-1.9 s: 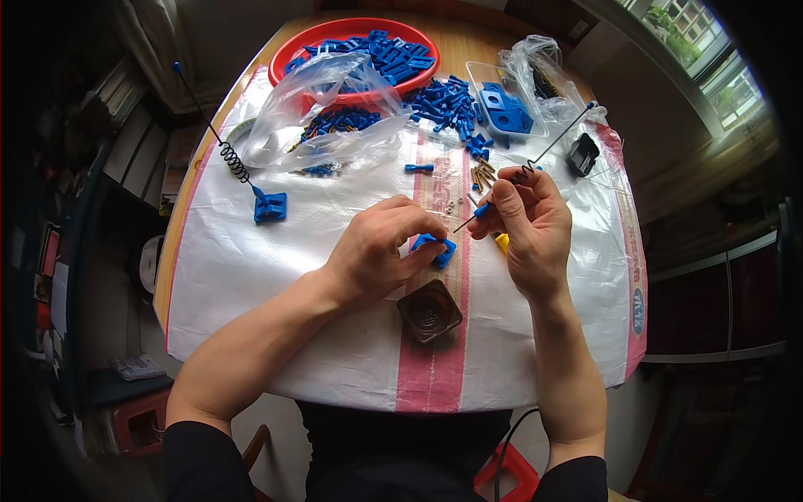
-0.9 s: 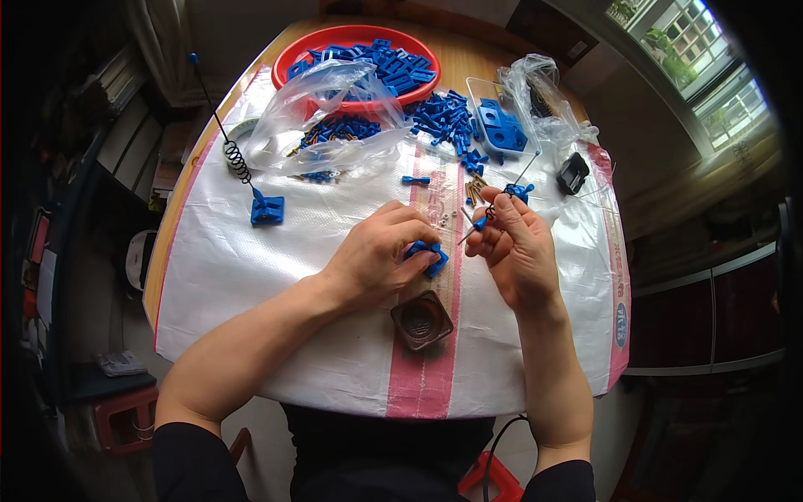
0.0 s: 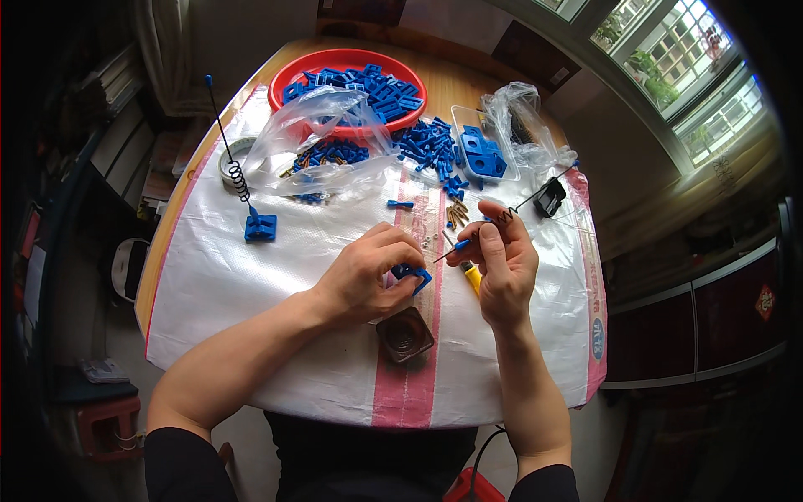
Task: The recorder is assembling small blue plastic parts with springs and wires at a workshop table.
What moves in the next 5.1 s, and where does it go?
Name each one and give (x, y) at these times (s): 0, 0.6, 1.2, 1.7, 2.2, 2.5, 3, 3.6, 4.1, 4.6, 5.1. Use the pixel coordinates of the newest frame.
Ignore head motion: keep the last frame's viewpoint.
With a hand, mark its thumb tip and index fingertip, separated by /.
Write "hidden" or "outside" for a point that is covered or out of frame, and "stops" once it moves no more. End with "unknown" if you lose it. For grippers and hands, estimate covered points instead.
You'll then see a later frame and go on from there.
black coiled wire antenna with blue tips: (501, 220) (482, 244) (441, 256) (428, 246) (374, 192) (366, 188) (363, 195) (361, 199) (359, 199) (363, 191) (380, 150)
small translucent white glue bottle: (520, 244) (520, 244) (520, 244) (520, 244) (520, 244) (520, 244) (527, 237) (528, 329) (531, 338) (526, 356) (524, 364)
left hand: (416, 281)/(418, 269) (412, 281)/(418, 269) (418, 272)/(431, 238) (425, 277)/(437, 248) (399, 227)/(401, 211) (393, 215)/(396, 202) (390, 216)/(395, 205) (390, 217)/(393, 206) (390, 217)/(393, 208) (391, 213)/(395, 205) (409, 196)/(418, 184)
right hand: (487, 225)/(478, 206) (459, 252)/(466, 217) (420, 269)/(436, 234) (415, 269)/(434, 238) (514, 220)/(535, 205) (553, 241)/(570, 230) (517, 242)/(525, 236) (520, 335)/(530, 324) (519, 344)/(538, 331) (513, 362)/(534, 353) (511, 367)/(530, 362)

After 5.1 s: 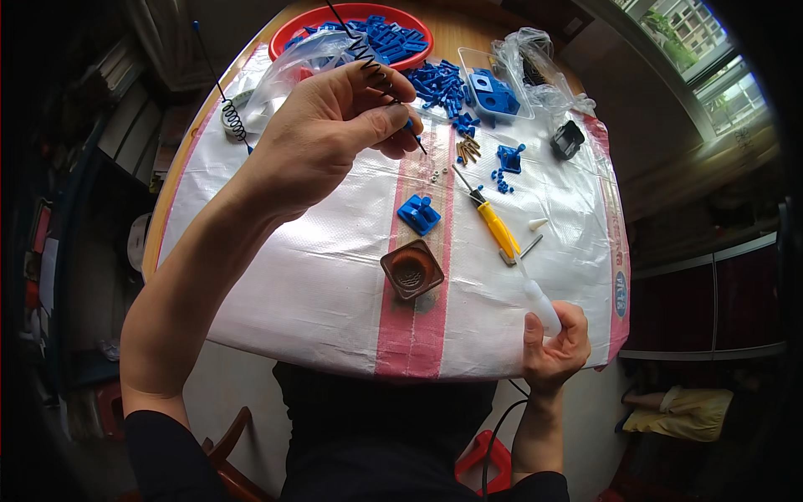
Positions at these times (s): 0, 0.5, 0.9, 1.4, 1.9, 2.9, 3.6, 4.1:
black coiled wire antenna with blue tips: (371, 69) (372, 129) (370, 141) (374, 141) (378, 144) (377, 144) (377, 144) (375, 138)
small translucent white glue bottle: (542, 309) (546, 302) (536, 304) (534, 304) (533, 303) (531, 301) (533, 302) (560, 300)
left hand: (405, 113)/(415, 103) (399, 159)/(406, 146) (396, 159)/(401, 151) (400, 161)/(407, 155) stops
right hand: (528, 313)/(549, 309) (532, 309)/(554, 304) (523, 312)/(549, 304) (522, 312)/(548, 304) (521, 314)/(547, 305) (521, 312)/(545, 305) (521, 312)/(545, 305) (550, 312)/(565, 300)

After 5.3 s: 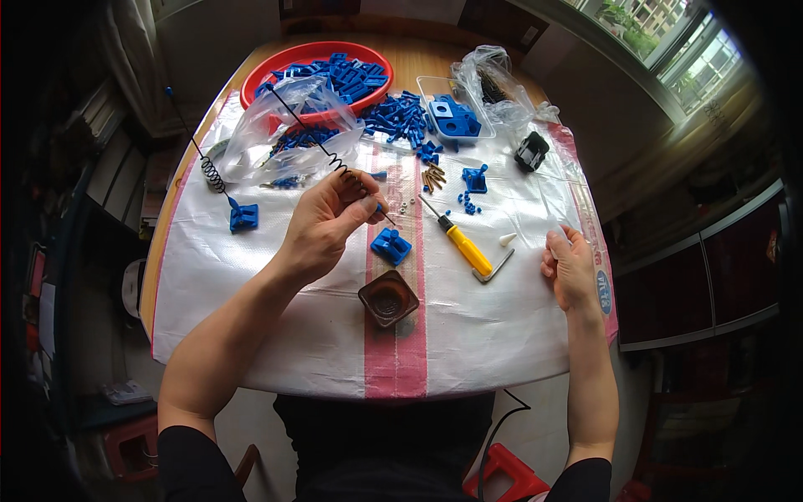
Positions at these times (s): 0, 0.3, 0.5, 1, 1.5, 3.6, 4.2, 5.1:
black coiled wire antenna with blue tips: (345, 173) (345, 173) (346, 176) (340, 168) (350, 161) (411, 185) (411, 186) (417, 190)
small translucent white glue bottle: (556, 233) (555, 225) (550, 223) (538, 224) (531, 221) (525, 243) stops
left hand: (372, 200)/(377, 190) (372, 200)/(376, 190) (372, 205)/(376, 194) (367, 197)/(372, 188) (372, 195)/(377, 182) (400, 215)/(416, 191) stops
right hand: (548, 232)/(554, 224) (543, 226)/(553, 222) (541, 223)/(554, 222) (530, 219)/(539, 218) (524, 218)/(534, 213) (413, 195)/(409, 173) (412, 195)/(409, 174) (408, 203)/(413, 181)

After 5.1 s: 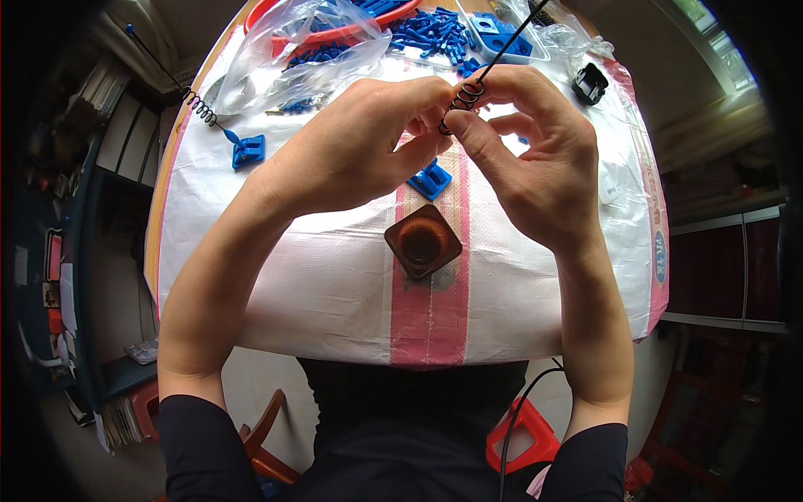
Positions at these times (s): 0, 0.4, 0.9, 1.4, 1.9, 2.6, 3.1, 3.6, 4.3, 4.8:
black coiled wire antenna with blue tips: (464, 103) (472, 104) (488, 124) (500, 151) (499, 137) (478, 130) (478, 122) (481, 130) (516, 127) (516, 126)
left hand: (437, 141)/(458, 111) (411, 152)/(425, 112) (428, 176)/(437, 166) (434, 180)/(437, 170) (441, 182)/(442, 174) (439, 181)/(437, 177) (437, 179)/(435, 176) (435, 180)/(432, 176) (441, 180)/(442, 171) (442, 181)/(440, 171)
right hand: (453, 118)/(459, 88) (458, 117)/(465, 95) (469, 132)/(486, 115) (486, 168)/(499, 134) (481, 154)/(496, 122) (467, 148)/(473, 119) (458, 141)/(467, 111) (470, 163)/(474, 131) (461, 181)/(453, 156) (457, 179)/(449, 158)

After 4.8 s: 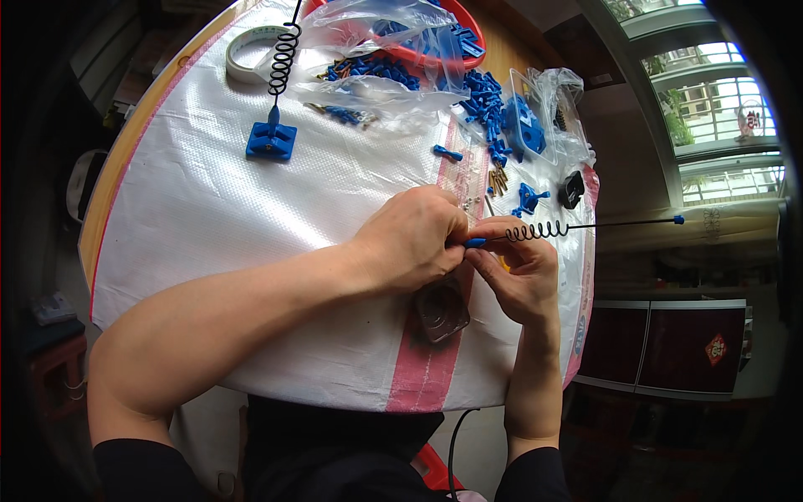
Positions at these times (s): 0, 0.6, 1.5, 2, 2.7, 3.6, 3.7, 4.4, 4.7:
black coiled wire antenna with blue tips: (537, 231) (534, 230) (530, 221) (532, 220) (538, 220) (551, 266) (550, 271) (549, 280) (549, 281)
right hand: (469, 253)/(470, 233) (468, 261)/(472, 228) (479, 245)/(479, 221) (479, 243)/(476, 228) (478, 243)/(478, 228) (478, 263)/(485, 248) (480, 266)/(488, 251) (477, 271)/(487, 255) (474, 273)/(484, 256)

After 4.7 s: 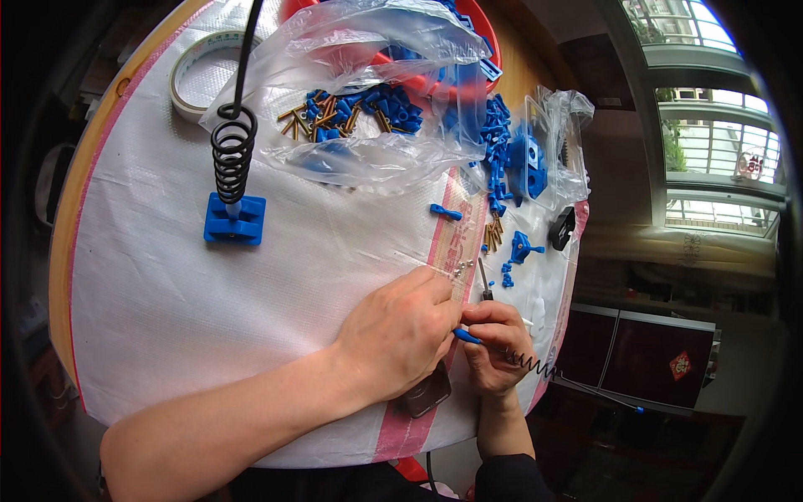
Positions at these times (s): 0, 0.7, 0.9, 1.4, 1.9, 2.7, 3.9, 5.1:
black coiled wire antenna with blue tips: (532, 364) (532, 364) (532, 362) (532, 356) (528, 332) (528, 323) (530, 315) (492, 274)
right hand: (458, 341)/(471, 327) (454, 338)/(466, 324) (454, 337)/(466, 323) (452, 338)/(465, 321) (442, 322)/(449, 318) (452, 328)/(460, 302) (450, 315)/(458, 303) (447, 316)/(451, 297)

